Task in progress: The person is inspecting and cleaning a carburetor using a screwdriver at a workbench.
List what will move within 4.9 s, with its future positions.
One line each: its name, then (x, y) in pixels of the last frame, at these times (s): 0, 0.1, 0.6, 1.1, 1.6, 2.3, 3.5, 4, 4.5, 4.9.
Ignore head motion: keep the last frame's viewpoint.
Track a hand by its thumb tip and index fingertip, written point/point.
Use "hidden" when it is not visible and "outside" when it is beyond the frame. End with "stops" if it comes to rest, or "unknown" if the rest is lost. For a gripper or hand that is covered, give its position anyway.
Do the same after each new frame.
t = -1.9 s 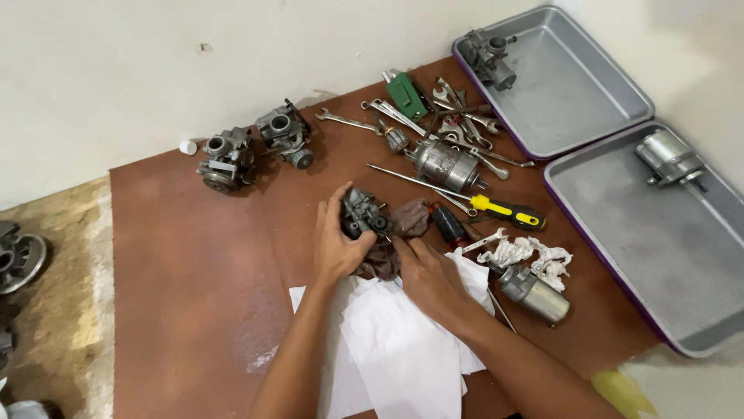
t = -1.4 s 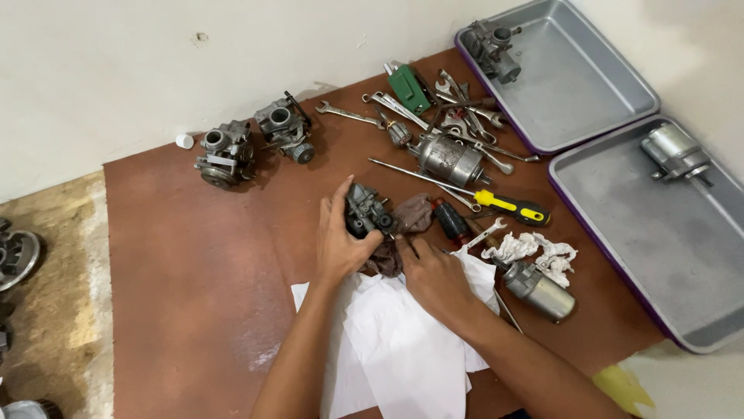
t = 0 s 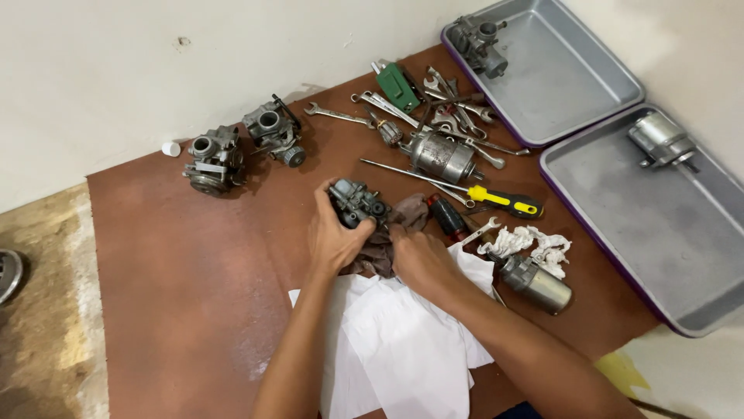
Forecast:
small red screwdriver with clear handle: hidden hidden hidden hidden hidden (428, 249) (415, 216) (402, 223) stops
left hand: (376, 222)/(338, 180) (374, 220)/(339, 183) (373, 220)/(338, 186) (377, 218)/(340, 185) (381, 219)/(341, 184) (379, 220)/(338, 185) (338, 184)/(342, 204) (340, 185)/(343, 202) (344, 188)/(342, 200) (344, 189)/(340, 200)
right hand: (402, 250)/(397, 236) (400, 255)/(394, 240) (398, 239)/(396, 246) (402, 249)/(399, 245) (397, 246)/(401, 249) (401, 233)/(391, 246) (398, 210)/(388, 193) (391, 217)/(387, 206) stops

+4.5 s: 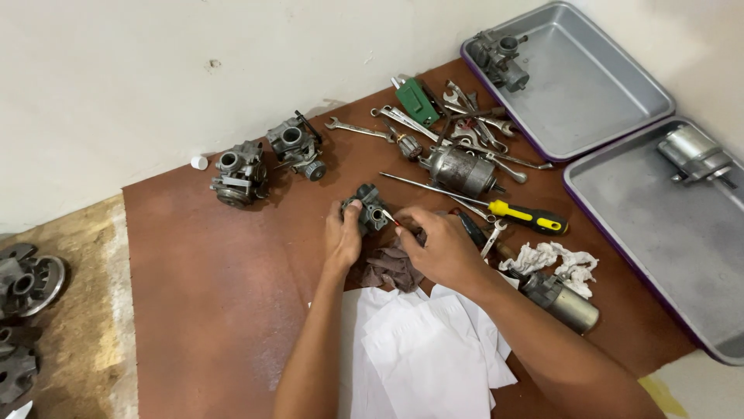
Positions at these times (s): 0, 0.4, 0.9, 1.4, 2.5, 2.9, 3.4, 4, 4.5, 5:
small red screwdriver with clear handle: (415, 234) (416, 234) (418, 239) (421, 270) (427, 276) stops
left hand: (357, 200)/(355, 211) (357, 202)/(354, 211) (358, 201)/(355, 214) (358, 202)/(355, 214) (354, 201)/(353, 211) (354, 199)/(350, 210) (358, 200)/(353, 212) (370, 213)/(350, 194) (372, 219)/(351, 193) (377, 221)/(353, 190)
right hand: (398, 229)/(395, 219) (404, 227)/(399, 217) (402, 235)/(405, 226) (410, 262)/(415, 252) (438, 211)/(434, 203) (460, 208)/(460, 198) (408, 238)/(408, 228) (408, 248)/(411, 236) (395, 241)/(397, 223) (394, 241)/(395, 239)

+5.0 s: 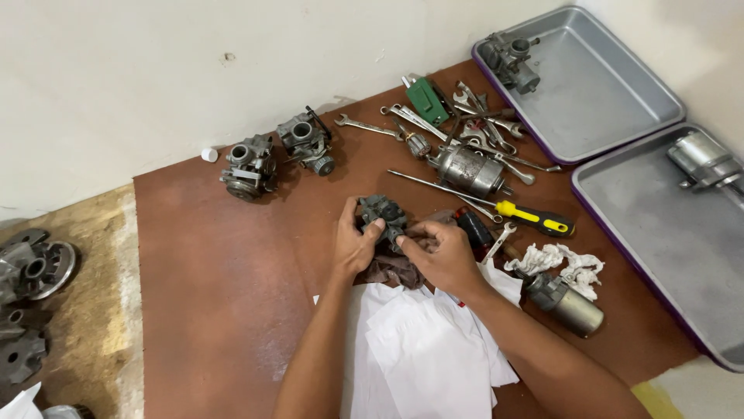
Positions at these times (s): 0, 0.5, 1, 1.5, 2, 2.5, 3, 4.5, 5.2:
dark grey carburetor: (381, 221) (381, 222) (379, 221) (296, 209) (312, 222) (336, 245) (334, 248) (366, 215) (373, 216)
left hand: (386, 222)/(362, 190) (382, 224)/(366, 195) (378, 220)/(363, 195) (259, 214)/(315, 210) (292, 205)/(325, 222) (303, 209)/(338, 222) (296, 267)/(331, 273) (356, 213)/(362, 193) (368, 217)/(361, 189)
right hand: (403, 241)/(404, 239) (403, 243)/(403, 244) (401, 241)/(400, 237) (377, 243)/(374, 225) (363, 253)/(369, 201) (364, 267)/(356, 235) (361, 269)/(354, 246) (382, 252)/(380, 213) (394, 261)/(385, 218)

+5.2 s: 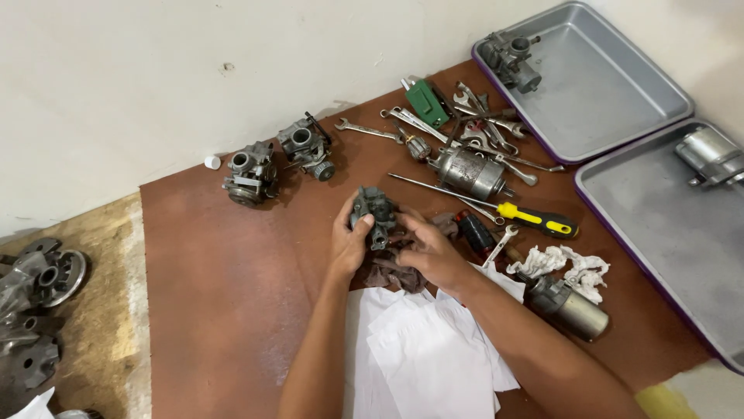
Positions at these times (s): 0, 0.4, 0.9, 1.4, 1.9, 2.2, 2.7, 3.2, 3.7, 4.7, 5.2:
dark grey carburetor: (375, 216) (380, 218) (342, 206) (343, 223) (349, 226) (359, 229) (370, 232) (371, 233) (377, 233) (388, 235) (388, 232)
small red screwdriver with clear handle: hidden hidden (433, 274) (415, 242) (395, 258) (399, 252) (406, 252) (420, 246) (423, 244) stops
left hand: (370, 218)/(364, 189) (377, 218)/(368, 188) (308, 195)/(351, 198) (305, 202)/(351, 216) (315, 210)/(351, 222) (333, 211)/(363, 221) (358, 221)/(365, 215) (354, 214)/(366, 220) (369, 208)/(372, 224) (387, 215)/(390, 229) (386, 211)/(389, 226)
right hand: (397, 261)/(388, 218) (402, 260)/(390, 216) (406, 259)/(410, 249) (399, 239)/(392, 225) (393, 258)/(381, 247) (397, 253)/(385, 243) (403, 250)/(406, 256) (405, 253)/(404, 255) (408, 249)/(406, 246) (402, 249)/(426, 253) (406, 239)/(421, 244)

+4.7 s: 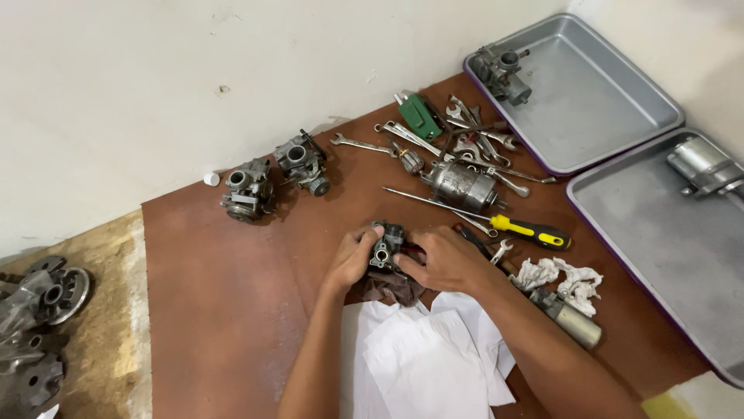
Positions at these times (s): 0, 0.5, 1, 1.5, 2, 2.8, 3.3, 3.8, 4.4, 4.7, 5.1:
left hand: (382, 227)/(387, 240) (381, 222)/(385, 237) (377, 220)/(382, 245) stops
right hand: (396, 261)/(421, 264) (400, 251)/(416, 256) (389, 252)/(404, 258) (389, 255)/(401, 259) (388, 249)/(405, 257) (390, 250)/(402, 256) (390, 247)/(401, 250) (394, 247)/(405, 247) stops

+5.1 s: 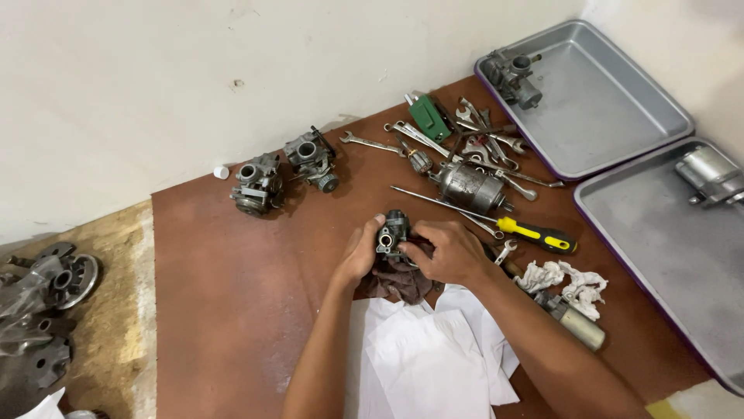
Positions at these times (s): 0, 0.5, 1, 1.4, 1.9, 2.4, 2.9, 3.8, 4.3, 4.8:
dark grey carburetor: (392, 235) (391, 237) (391, 237) (393, 235) (392, 232) (383, 221) (386, 222) (388, 222) (350, 236) (343, 241)
small red screwdriver with clear handle: (423, 248) (422, 249) (423, 249) (423, 248) (424, 244) (439, 249) (442, 255) (449, 268) stops
left hand: (385, 212)/(387, 239) (392, 214)/(387, 237) (388, 210)/(390, 235) (385, 214)/(387, 240) (383, 212)/(388, 240) (367, 210)/(376, 222) (377, 213)/(374, 217) (369, 209)/(379, 223) (373, 206)/(369, 209) (368, 218)/(373, 223)
right hand: (405, 246)/(416, 243) (403, 251)/(418, 249) (402, 251)/(418, 246) (406, 250)/(422, 243) (410, 245)/(425, 243) (419, 258)/(422, 254) (392, 237)/(403, 230) (413, 233)/(410, 226) (419, 239)/(412, 234) (388, 292)/(374, 256)

